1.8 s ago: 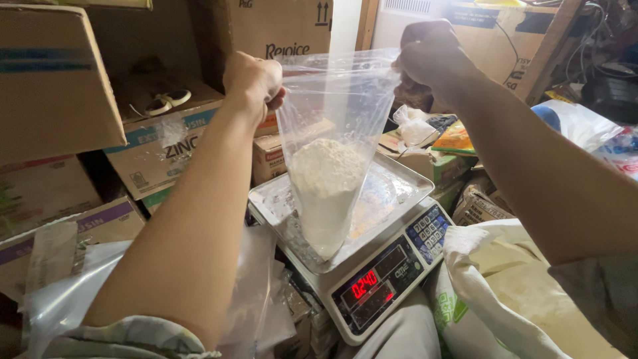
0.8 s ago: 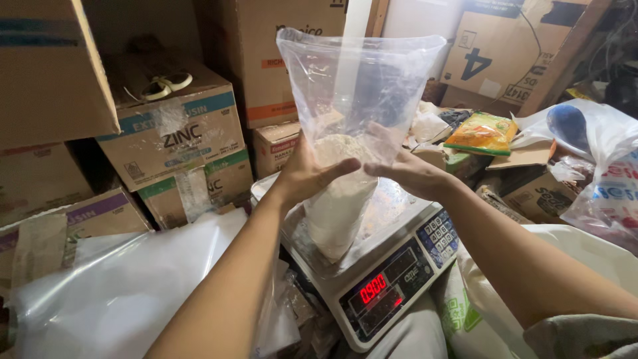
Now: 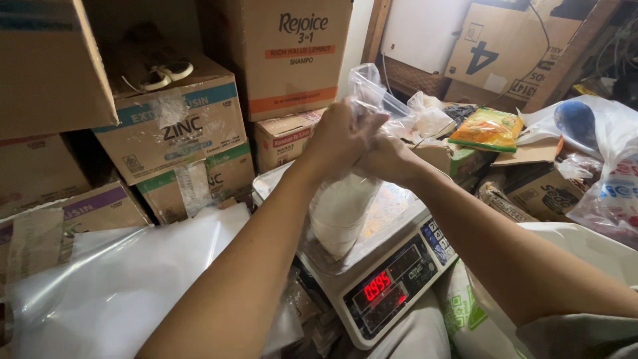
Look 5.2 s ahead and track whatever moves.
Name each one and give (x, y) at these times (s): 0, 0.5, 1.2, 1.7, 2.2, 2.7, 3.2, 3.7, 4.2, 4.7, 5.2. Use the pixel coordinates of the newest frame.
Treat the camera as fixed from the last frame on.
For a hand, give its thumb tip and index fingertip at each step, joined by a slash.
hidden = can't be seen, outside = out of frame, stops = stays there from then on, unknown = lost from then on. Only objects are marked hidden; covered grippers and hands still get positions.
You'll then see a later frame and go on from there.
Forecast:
clear plastic bag of flour: (342, 195) (343, 194) (348, 199) (349, 201) (350, 197) (349, 196) (350, 198) (352, 199) (351, 198) (356, 198) (355, 204)
left hand: (384, 122)/(367, 123) (377, 120)/(339, 76) (370, 138)/(365, 149) (386, 114)/(378, 138) (400, 70)/(394, 90) (367, 43)/(360, 39) (375, 90)/(380, 77) (375, 85)/(367, 61) (367, 47)/(369, 47) (388, 178)/(356, 128) (385, 145)/(385, 161)
right hand: (354, 163)/(354, 162) (370, 103)/(356, 107) (354, 36)/(353, 56) (426, 9)/(401, 21) (393, 127)/(376, 91) (368, 132)/(354, 135) (364, 130)/(347, 128) (367, 121)/(349, 121) (354, 126)/(345, 117) (377, 82)/(367, 94) (379, 63)/(371, 66)

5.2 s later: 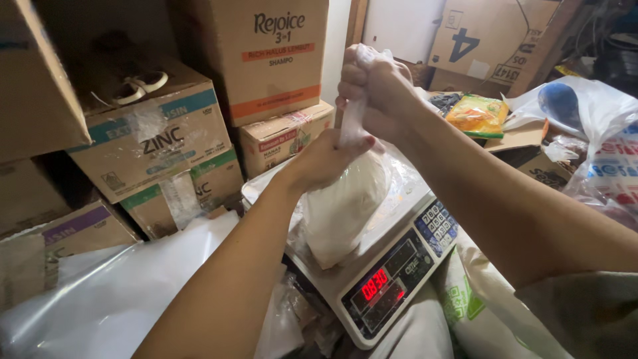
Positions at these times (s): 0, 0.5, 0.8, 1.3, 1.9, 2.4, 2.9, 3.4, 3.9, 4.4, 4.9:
clear plastic bag of flour: (343, 202) (342, 202) (341, 200) (336, 198) (339, 201) (346, 206) (385, 201) (423, 129) (363, 187) (364, 208) (368, 224)
left hand: (370, 140)/(371, 156) (357, 130)/(366, 136) (358, 126)/(364, 133) (365, 128)/(351, 152) (354, 164)/(353, 159) (369, 160)/(368, 149) (383, 104)/(394, 106) (372, 103)/(376, 96) (367, 134)/(365, 129) (368, 144)/(352, 146) (354, 165)/(357, 137)
right hand: (357, 54)/(349, 58) (348, 95)/(328, 32) (370, 138)/(311, 112) (364, 137)/(361, 128) (388, 159)/(394, 160) (399, 159)/(382, 163) (400, 157)/(369, 154) (375, 119)/(364, 121) (379, 130)/(372, 143) (363, 123)/(361, 145) (351, 154)/(353, 144)

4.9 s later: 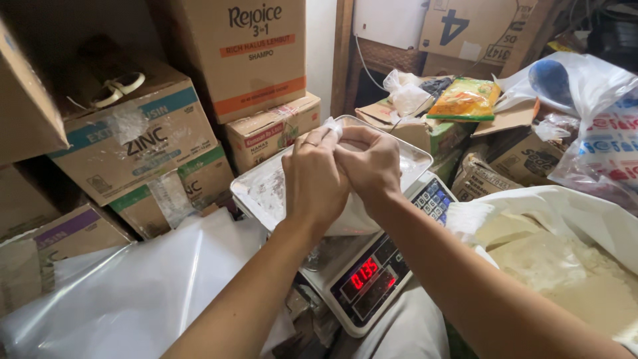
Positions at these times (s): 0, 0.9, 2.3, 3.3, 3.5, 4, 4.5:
clear plastic bag of flour: (352, 213) (339, 209) (335, 194) (341, 196) (340, 198) (341, 201) (331, 197)
left hand: (334, 156)/(336, 127) (310, 140)/(292, 121) (317, 135)/(307, 124) (330, 125)/(326, 132) (329, 120)/(328, 128) (334, 119)/(334, 122) (336, 130)/(334, 132)
right hand: (332, 145)/(334, 135) (330, 140)/(349, 128) (345, 144)/(346, 113) (341, 148)/(338, 133) (339, 149)/(340, 144) (337, 139)/(340, 146) (327, 113)/(335, 135)

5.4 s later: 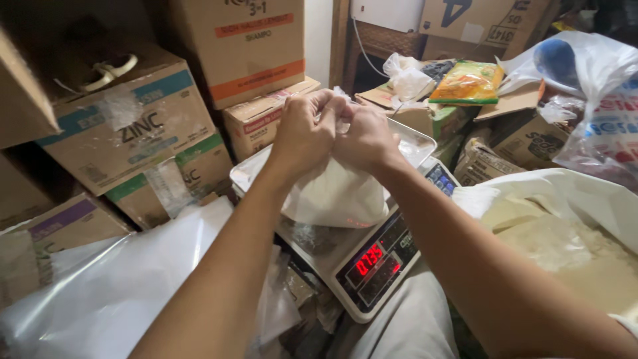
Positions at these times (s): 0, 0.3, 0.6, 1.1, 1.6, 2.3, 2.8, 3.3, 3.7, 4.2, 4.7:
clear plastic bag of flour: (337, 191) (347, 195) (355, 200) (351, 196) (341, 175) (336, 174) (468, 148) outside outside outside outside
left hand: (339, 100)/(343, 113) (341, 100)/(339, 127) (346, 107)/(344, 108) (339, 104)/(346, 129) (274, 121)/(285, 117) (288, 183)/(316, 177) (403, 149)/(437, 140) outside outside outside outside
right hand: (326, 120)/(326, 115) (331, 120)/(340, 107) (329, 132)/(339, 118) (318, 143)/(333, 108) (320, 140)/(363, 110) (328, 117)/(339, 106) (504, 62)/(515, 55) outside outside outside outside

